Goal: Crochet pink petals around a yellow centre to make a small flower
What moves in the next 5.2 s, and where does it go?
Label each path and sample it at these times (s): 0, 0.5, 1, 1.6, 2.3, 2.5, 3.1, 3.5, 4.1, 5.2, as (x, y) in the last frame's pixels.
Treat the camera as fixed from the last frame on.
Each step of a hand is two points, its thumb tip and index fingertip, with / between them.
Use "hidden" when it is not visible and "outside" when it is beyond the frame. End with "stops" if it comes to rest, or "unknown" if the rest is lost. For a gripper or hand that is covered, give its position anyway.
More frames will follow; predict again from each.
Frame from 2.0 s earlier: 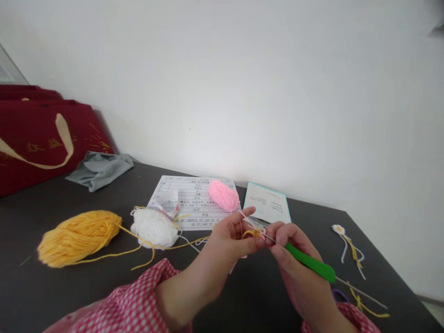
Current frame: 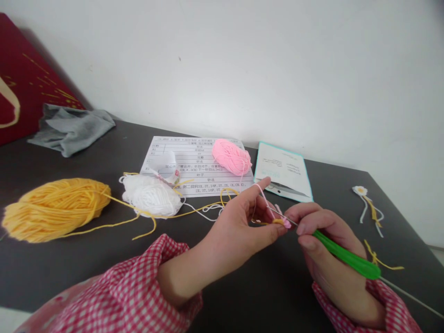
green-handled crochet hook: (343, 254) (356, 272) (372, 295) outside outside outside outside outside outside hidden
purple-handled scissors: (370, 258) (370, 258) (370, 258) (370, 258) (346, 255) (367, 282) (364, 309) (347, 323) (349, 324) (338, 332)
pink and yellow crochet flower: (282, 222) (286, 226) (287, 230) (304, 250) (337, 290) (349, 285) (328, 302) (327, 312) (333, 324) outside
left hand: (306, 234)/(275, 178) (309, 234)/(273, 172) (306, 239)/(276, 171) (304, 264)/(366, 260) (303, 283)/(367, 278) (322, 292)/(393, 253) (322, 307)/(357, 241) (320, 313)/(350, 258) outside/(336, 230) outside/(331, 248)

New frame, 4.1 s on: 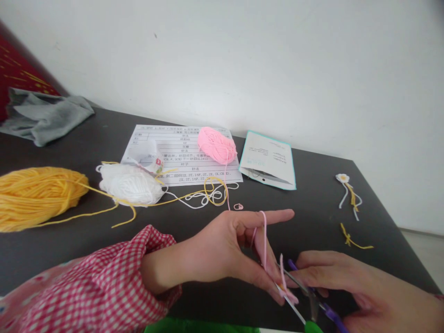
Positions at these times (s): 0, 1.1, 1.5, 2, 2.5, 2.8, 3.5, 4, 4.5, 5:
green-handled crochet hook: (314, 328) hidden hidden (314, 326) (356, 302) (349, 262) (304, 220) (306, 229) (312, 235) (314, 242)
purple-handled scissors: (312, 296) (301, 303) (297, 303) (319, 281) (313, 228) (307, 226) hidden hidden (270, 203) (270, 203)
pink and yellow crochet flower: (288, 295) (289, 314) (286, 309) (288, 301) (280, 260) (277, 243) (263, 216) (263, 216) (267, 218) (268, 224)
left hand: (294, 307)/(302, 212) outside/(301, 230) outside/(299, 230) (287, 330)/(296, 220) (289, 276)/(280, 199) (288, 257)/(272, 192) (277, 225)/(249, 169) (278, 237)/(246, 162) (264, 201)/(248, 162) (272, 215)/(266, 178)
right hand: outside/(280, 294) (308, 331)/(275, 315) (303, 326)/(280, 322) (309, 314)/(279, 271) (311, 238)/(313, 228) (312, 233)/(316, 227) (288, 212)/(271, 216) (267, 217)/(274, 220) (271, 218)/(279, 222) (274, 223)/(283, 230)

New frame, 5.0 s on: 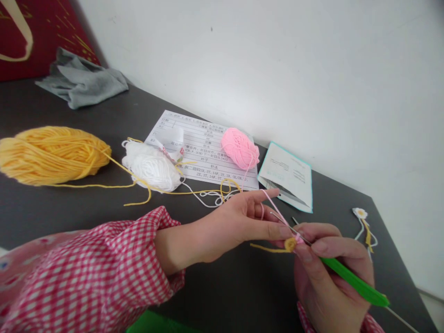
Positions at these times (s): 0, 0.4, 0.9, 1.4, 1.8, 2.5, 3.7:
green-handled crochet hook: (350, 277) (341, 279) (337, 274) (345, 275) (341, 268) (346, 272) (443, 287)
pink and yellow crochet flower: (293, 243) (282, 249) (281, 245) (290, 239) (290, 238) (290, 238) (354, 253)
left hand: (311, 236)/(292, 193) (298, 249)/(298, 225) (287, 243)/(281, 194) (312, 258)/(278, 182) (309, 259)/(263, 168) (277, 192)/(264, 169) (369, 174)/(381, 171)
right hand: (297, 243)/(314, 255) (288, 247)/(303, 260) (286, 244)/(300, 254) (292, 242)/(306, 251) (294, 241)/(304, 245) (293, 237)/(309, 247) (363, 244)/(381, 258)

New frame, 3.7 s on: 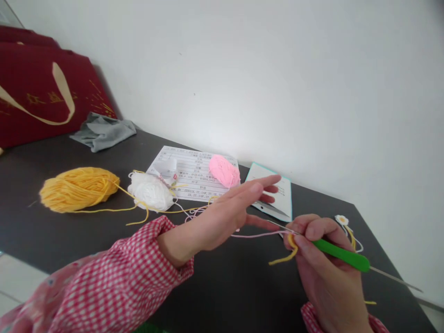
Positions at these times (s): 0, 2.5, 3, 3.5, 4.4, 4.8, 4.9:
green-handled crochet hook: (338, 253) (331, 290) hidden hidden (320, 258) (341, 275) (342, 278)
pink and yellow crochet flower: (291, 240) (269, 244) (272, 269) (271, 271) (270, 276) stops
left hand: (269, 181)/(291, 179) (285, 241)/(272, 238) (279, 264)/(290, 251) (277, 268)/(292, 253) (277, 269)/(295, 262) stops
right hand: (295, 232)/(308, 241) (313, 304)/(295, 278) unknown

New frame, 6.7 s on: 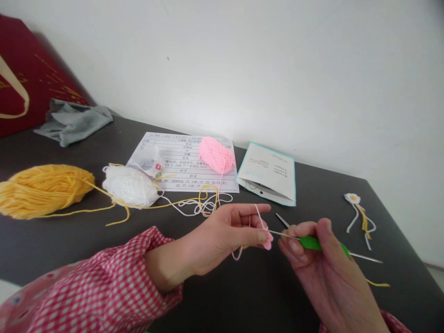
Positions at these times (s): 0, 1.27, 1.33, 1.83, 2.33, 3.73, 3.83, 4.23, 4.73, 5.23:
green-handled crochet hook: (316, 244) (285, 265) (289, 263) (332, 279) (404, 304) (365, 290) (364, 289) (362, 288) (362, 288) (368, 285)
pink and yellow crochet flower: (267, 240) (265, 248) (265, 251) (267, 272) (268, 271) (272, 263) (271, 262) (271, 261) (272, 263) (273, 272)
left hand: (283, 239)/(277, 210) (279, 247)/(277, 225) (278, 250)/(278, 226) (278, 273)/(296, 246) (276, 275)/(299, 239) (282, 265)/(287, 217) (281, 262)/(287, 217) (281, 257)/(285, 216) (281, 260)/(284, 217) (283, 269)/(287, 219)
right hand: (323, 220)/(299, 238) (265, 292)/(251, 271) (282, 308)/(268, 272) unknown

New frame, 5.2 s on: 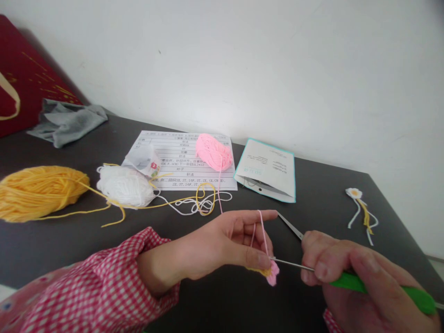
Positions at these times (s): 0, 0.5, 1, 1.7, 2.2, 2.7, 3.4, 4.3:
green-handled crochet hook: (371, 288) (360, 285) (330, 254) (356, 268) (359, 271) (362, 295) (315, 243) (349, 260)
pink and yellow crochet flower: (271, 272) (275, 282) (277, 261) (269, 249) (267, 251) (267, 257) (269, 244) (265, 252)
left hand: (280, 269)/(285, 217) (289, 287)/(286, 223) (291, 268)/(277, 208) (284, 251)/(274, 204) (279, 249)/(273, 205) (285, 257)/(265, 204) (285, 250)/(265, 195) (283, 249)/(268, 199)
right hand: (367, 246)/(320, 280) (345, 253)/(313, 290) (322, 220)/(306, 253) (343, 232)/(316, 256) (343, 234)/(318, 265) (337, 251)/(310, 277) (309, 213)/(299, 236) (332, 224)/(313, 257)

